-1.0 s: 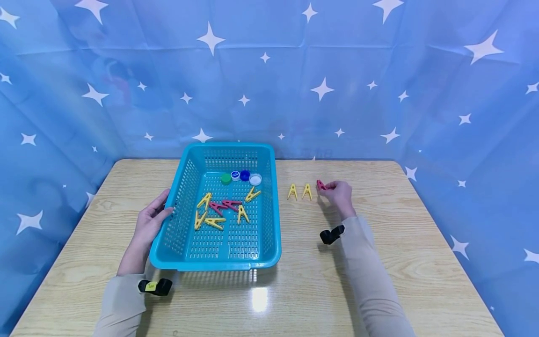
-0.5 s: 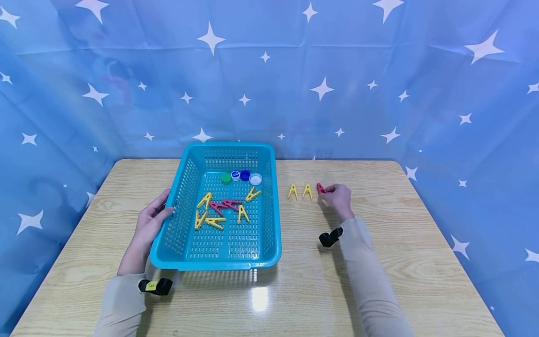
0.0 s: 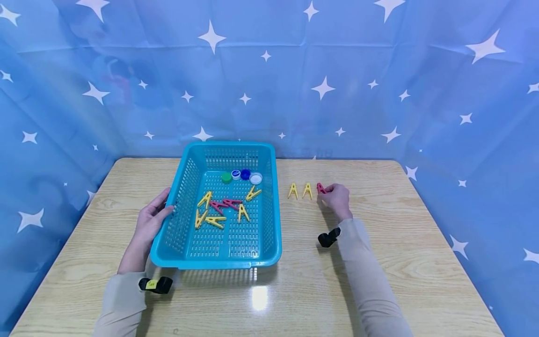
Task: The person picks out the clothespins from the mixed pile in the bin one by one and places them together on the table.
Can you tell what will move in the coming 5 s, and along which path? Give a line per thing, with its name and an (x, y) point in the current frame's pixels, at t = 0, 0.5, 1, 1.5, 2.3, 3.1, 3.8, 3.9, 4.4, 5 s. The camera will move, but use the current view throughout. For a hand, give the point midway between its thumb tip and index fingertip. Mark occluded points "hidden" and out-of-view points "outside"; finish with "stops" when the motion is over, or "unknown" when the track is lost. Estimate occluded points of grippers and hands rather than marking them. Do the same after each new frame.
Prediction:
right hand: (329, 194) (325, 182) (315, 171) (298, 159) (260, 156) (230, 169) (215, 186) (215, 189) (215, 196) (213, 200)

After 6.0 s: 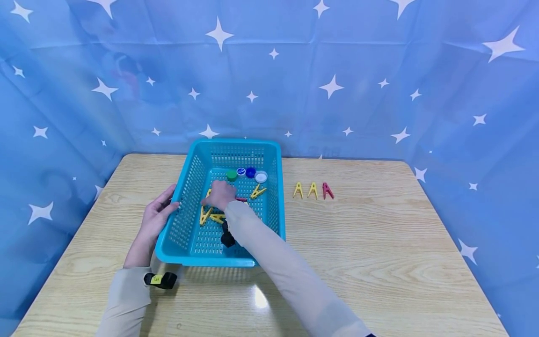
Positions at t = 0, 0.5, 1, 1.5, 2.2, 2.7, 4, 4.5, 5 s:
yellow clothespin: (208, 194) (209, 190) (211, 188) (210, 185) (214, 170) (222, 162) (289, 156) (325, 159) (342, 172)
right hand: (213, 201) (217, 198) (220, 196) (221, 190) (220, 170) (229, 163) (298, 158) (334, 161) (351, 173)

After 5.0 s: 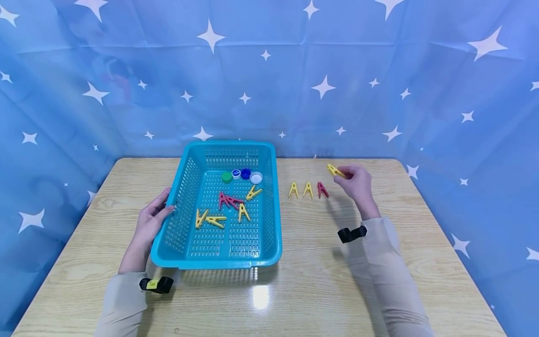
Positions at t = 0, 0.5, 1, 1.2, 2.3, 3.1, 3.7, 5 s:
yellow clothespin: (335, 171) (340, 182) (340, 189) stops
right hand: (344, 172) (348, 183) (348, 190) (347, 191) (342, 178) (309, 160) (273, 155) (221, 185)

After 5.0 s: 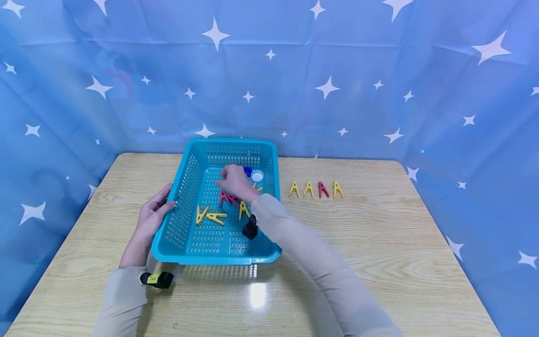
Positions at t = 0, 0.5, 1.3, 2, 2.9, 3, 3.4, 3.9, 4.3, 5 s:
red clothespin: (224, 198) (224, 198) (216, 196) (209, 195) (211, 195) (210, 193) (209, 183) (219, 170) (230, 166) (257, 161)
right hand: (223, 183) (225, 193) (224, 196) (219, 197) (221, 200) (221, 198) (217, 193) (223, 177) (235, 171) (263, 168)

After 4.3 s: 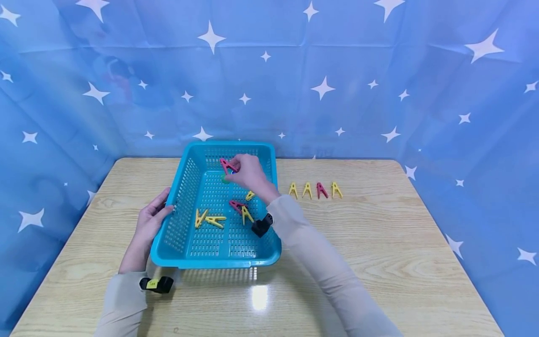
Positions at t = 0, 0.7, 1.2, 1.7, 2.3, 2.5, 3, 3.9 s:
red clothespin: (227, 167) (254, 161) (280, 165) (291, 182) (295, 203) (295, 206) stops
right hand: (232, 172) (260, 168) (284, 170) (296, 187) (300, 209) (301, 213) (300, 216) (298, 192)

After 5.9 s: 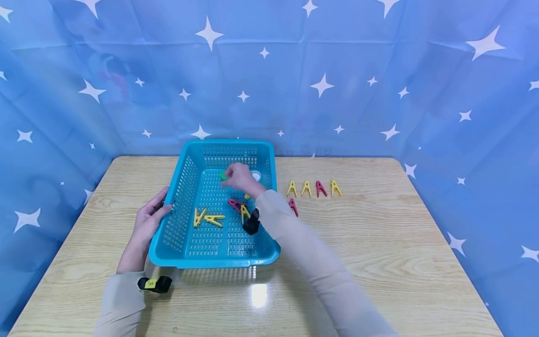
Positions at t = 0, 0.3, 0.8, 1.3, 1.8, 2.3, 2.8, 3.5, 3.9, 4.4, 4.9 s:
red clothespin: (235, 204) (235, 204) (236, 205) (235, 206) (224, 203) (218, 198) (217, 196) (217, 178) (227, 169) (248, 163) (273, 165)
right hand: (228, 182) (232, 192) (236, 202) (237, 201) (226, 197) (229, 203) (228, 197) (227, 187) (234, 177) (255, 170) (280, 171)

